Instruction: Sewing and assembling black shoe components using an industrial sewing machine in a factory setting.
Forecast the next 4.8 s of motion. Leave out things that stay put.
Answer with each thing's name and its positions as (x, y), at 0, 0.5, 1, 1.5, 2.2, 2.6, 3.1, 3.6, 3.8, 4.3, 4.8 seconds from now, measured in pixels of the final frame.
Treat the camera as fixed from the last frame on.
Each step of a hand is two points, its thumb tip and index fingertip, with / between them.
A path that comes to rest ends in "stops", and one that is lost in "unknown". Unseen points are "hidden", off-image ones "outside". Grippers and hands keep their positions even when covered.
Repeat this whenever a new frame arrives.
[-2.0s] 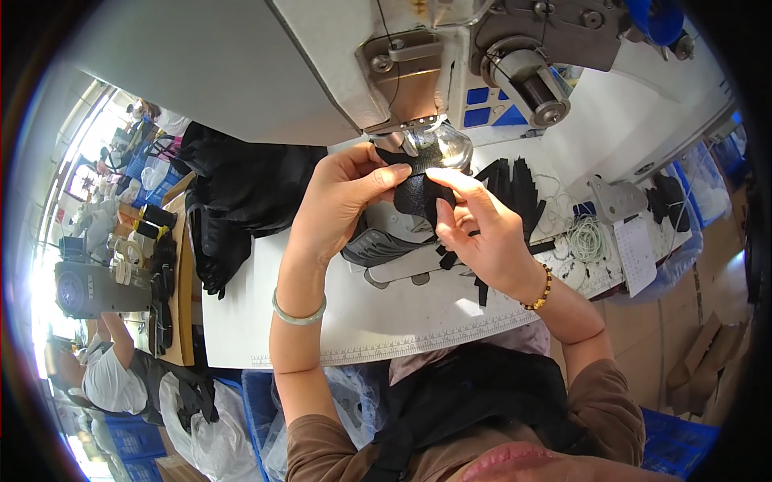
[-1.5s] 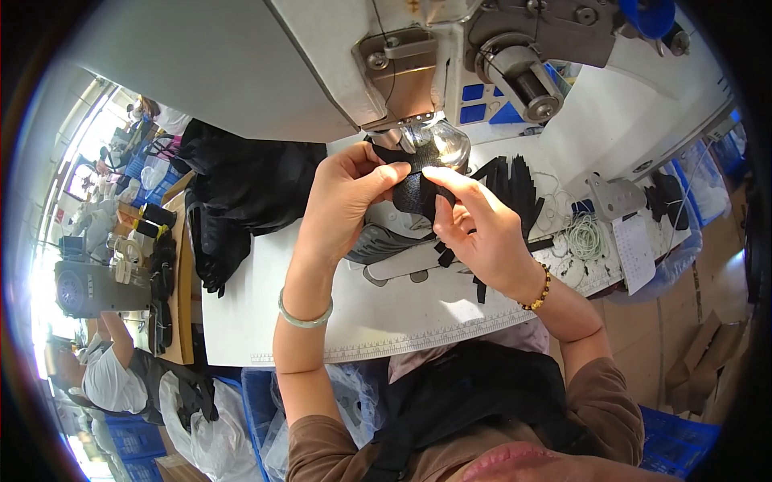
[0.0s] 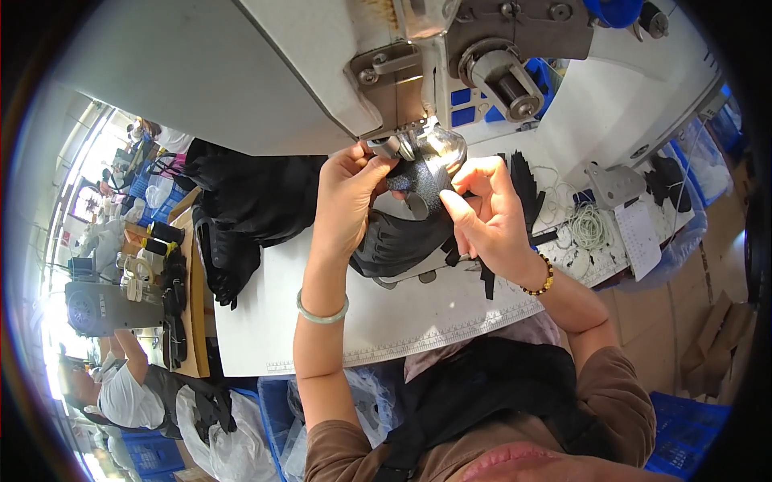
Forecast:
black shoe upper: (404, 217) (407, 218) (357, 281) (314, 294) (320, 284) (311, 310) (219, 278) (224, 260) stops
black shoe upper: hidden hidden hidden hidden hidden hidden hidden (234, 141) (234, 141) (189, 132) (353, 264)
left hand: (388, 151)/(396, 149) (386, 160)/(395, 156) (351, 274)/(351, 257) (322, 320)/(348, 310) (338, 302)/(342, 290) (340, 332)/(339, 308) (189, 301)/(192, 294) (191, 202)/(177, 194) (227, 183)/(211, 165) (152, 154)/(145, 153) (325, 254)/(316, 232)
right hand: (444, 201)/(460, 183) (449, 199)/(467, 178) (379, 253)/(354, 215) (332, 293)/(336, 275) (383, 315)/(349, 326) (359, 340)/(346, 321) (267, 339)/(264, 332) (299, 307)/(281, 304) (332, 314)/(311, 312) (390, 305)/(372, 297) (392, 275)/(393, 290)

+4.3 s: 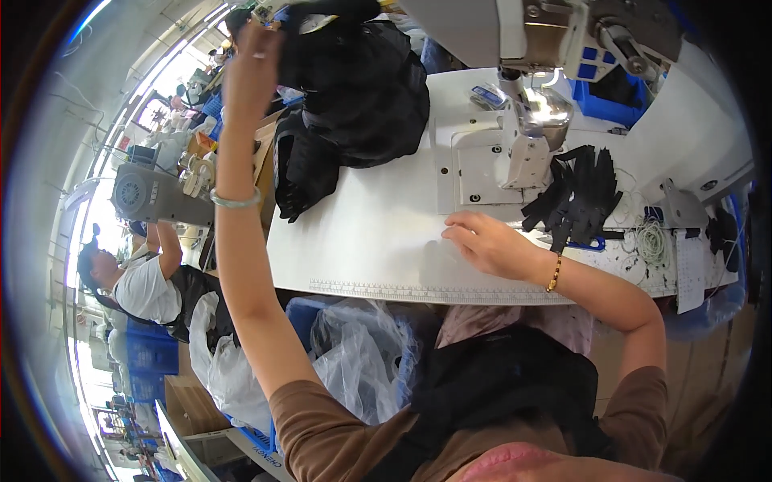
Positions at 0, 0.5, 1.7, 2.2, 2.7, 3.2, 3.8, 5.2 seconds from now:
black shoe upper: (316, 36) (458, 185) (506, 145) stops
black webbing strip: hidden hidden hidden hidden (551, 200) (570, 203) (577, 213) (549, 212)
left hand: (275, 43)/(266, 41) (441, 159)/(434, 141) (492, 183)/(498, 174) (534, 219)/(537, 198) (537, 220)/(537, 204) (556, 215)/(556, 220) (559, 210)/(581, 198) (540, 209)/(544, 212)
right hand: (463, 250)/(450, 235) (493, 201)/(487, 219) (578, 203)/(581, 196) (554, 188)/(567, 184) (564, 178)/(570, 177) (582, 214)/(585, 201) (590, 222)/(583, 219) (559, 227)/(564, 189)

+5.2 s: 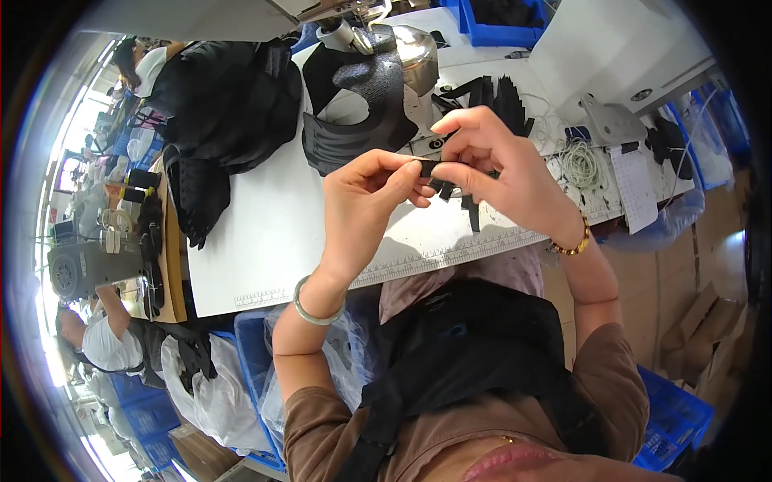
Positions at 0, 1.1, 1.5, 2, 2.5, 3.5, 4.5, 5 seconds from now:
black shoe upper: (356, 108) (357, 113) (347, 110) (343, 113) (351, 111) (364, 118) (348, 136) (245, 231)
black webbing strip: (428, 167) (362, 71) (365, 71) (373, 70) (375, 67) hidden hidden (254, 178)
left hand: (415, 167)/(423, 168) (333, 72)/(340, 80) (343, 74)/(346, 86) (354, 72)/(355, 86) (358, 64)/(364, 67) (346, 54)/(352, 59) (346, 79)/(345, 91) (232, 309)/(245, 303)
right hand: (444, 181)/(439, 135) (402, 99)/(417, 85) (399, 110)/(388, 72) (400, 114)/(390, 71) (401, 103)/(391, 69) (409, 84)/(431, 72) (408, 87)/(403, 61) (279, 188)/(286, 176)

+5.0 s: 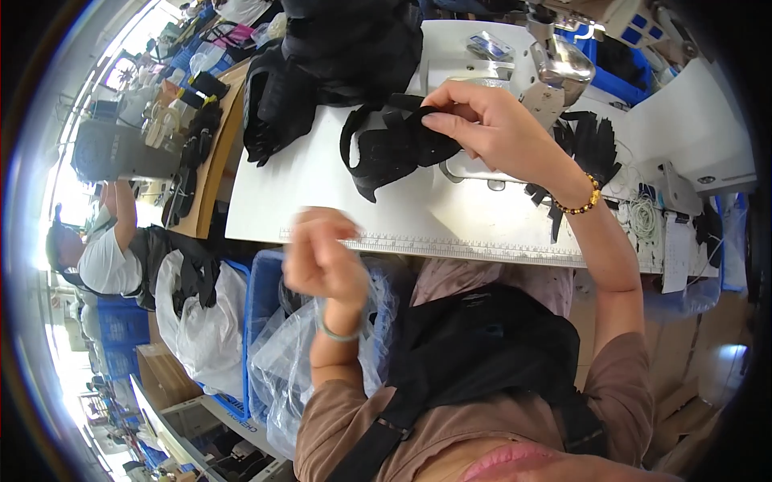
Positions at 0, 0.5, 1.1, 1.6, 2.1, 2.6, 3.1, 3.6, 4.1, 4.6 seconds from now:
black shoe upper: (396, 142) (398, 147) (397, 151) (282, 150) (290, 106) stops
black shoe upper: hidden hidden hidden hidden outside outside outside (419, 123) (510, 90) (503, 93)
black webbing strip: (404, 104) (423, 137) (443, 175) (305, 227) hidden hidden hidden hidden hidden hidden
left hand: (322, 221)/(341, 221) (423, 169)/(430, 161) (425, 178)/(432, 174) (238, 165)/(241, 154) (251, 78)/(241, 84) (327, 7)/outside outside (434, 101)/(424, 76) (520, 39)/(523, 49) (534, 192)/(531, 182)
right hand: (431, 123)/(434, 117) (455, 175)/(439, 154) (453, 171)/(446, 136) (328, 236)/(326, 228) (325, 187)/(302, 175) (433, 206)/(418, 190) (454, 202)/(438, 188) (490, 164)/(459, 157) (554, 97)/(545, 106) (585, 144)/(585, 141)

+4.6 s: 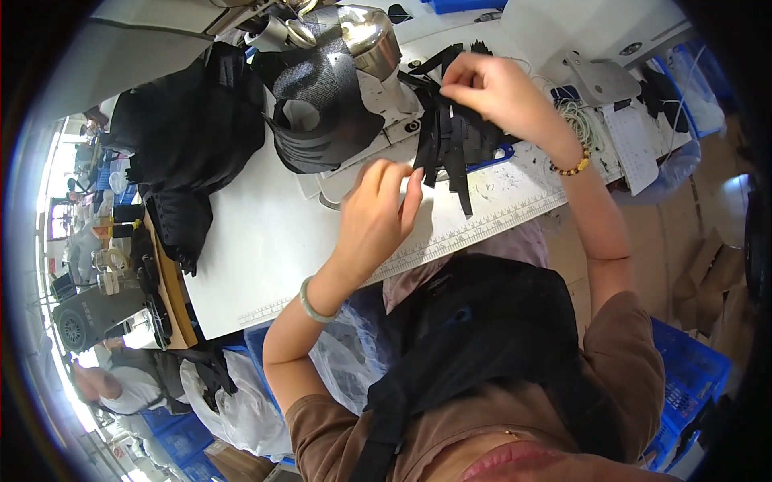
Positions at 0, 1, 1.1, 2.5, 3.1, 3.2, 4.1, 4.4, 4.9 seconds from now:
black webbing strip: (429, 133) (417, 161) (412, 167) (418, 165) (404, 172) (405, 179) (252, 93) (311, 70) (322, 61)
left hand: (417, 179)/(406, 171) (407, 165)/(402, 156) (402, 167)/(405, 167) (411, 171)/(407, 151) (383, 173)/(387, 165) (393, 180)/(395, 176) (222, 121)/(240, 120) (284, 74)/(298, 80) (301, 58)/(310, 74)
right hand: (450, 89)/(452, 82) (435, 142)/(430, 134) (432, 148)/(431, 140) (429, 165)/(432, 155) (417, 166)/(418, 163) (419, 177)/(418, 171) (349, 93)/(362, 80) (360, 93)/(378, 73) (362, 99)/(342, 63)

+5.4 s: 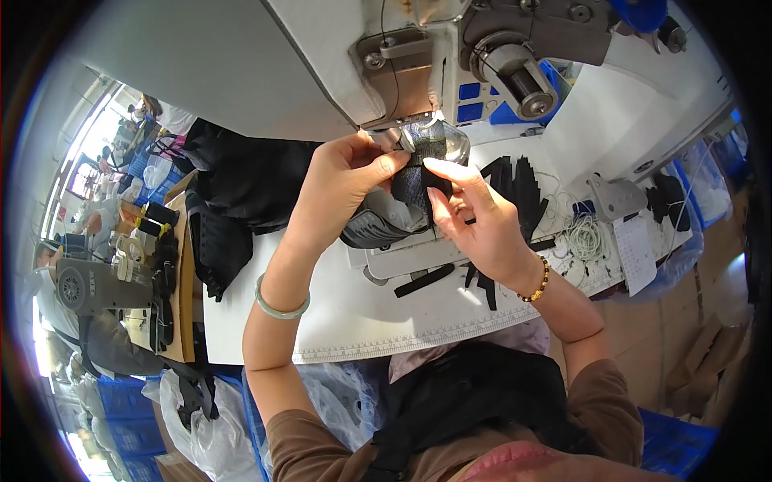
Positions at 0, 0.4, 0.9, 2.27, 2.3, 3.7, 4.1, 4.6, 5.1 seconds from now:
black shoe upper: (392, 200) (388, 204) (388, 201) (405, 223) (406, 223) (290, 288) (311, 281) (312, 301) (218, 243)
black webbing strip: (416, 159) (409, 161) (410, 161) hidden hidden (306, 291) (326, 299) (332, 367) (234, 313)
left hand: (401, 153)/(396, 159) (395, 160)/(391, 168) (396, 155)/(397, 154) (389, 153)/(392, 156) (388, 152)/(392, 155) (305, 297)/(312, 285) (317, 301)/(319, 293) (250, 318)/(279, 295) (182, 261)/(185, 257)
right hand: (430, 206)/(432, 165) (429, 202)/(423, 169) (429, 199)/(426, 161) (456, 188)/(475, 174) (458, 187)/(477, 173) (323, 300)/(310, 288) (365, 319)/(331, 318) (349, 365)/(337, 363) (248, 311)/(241, 310)

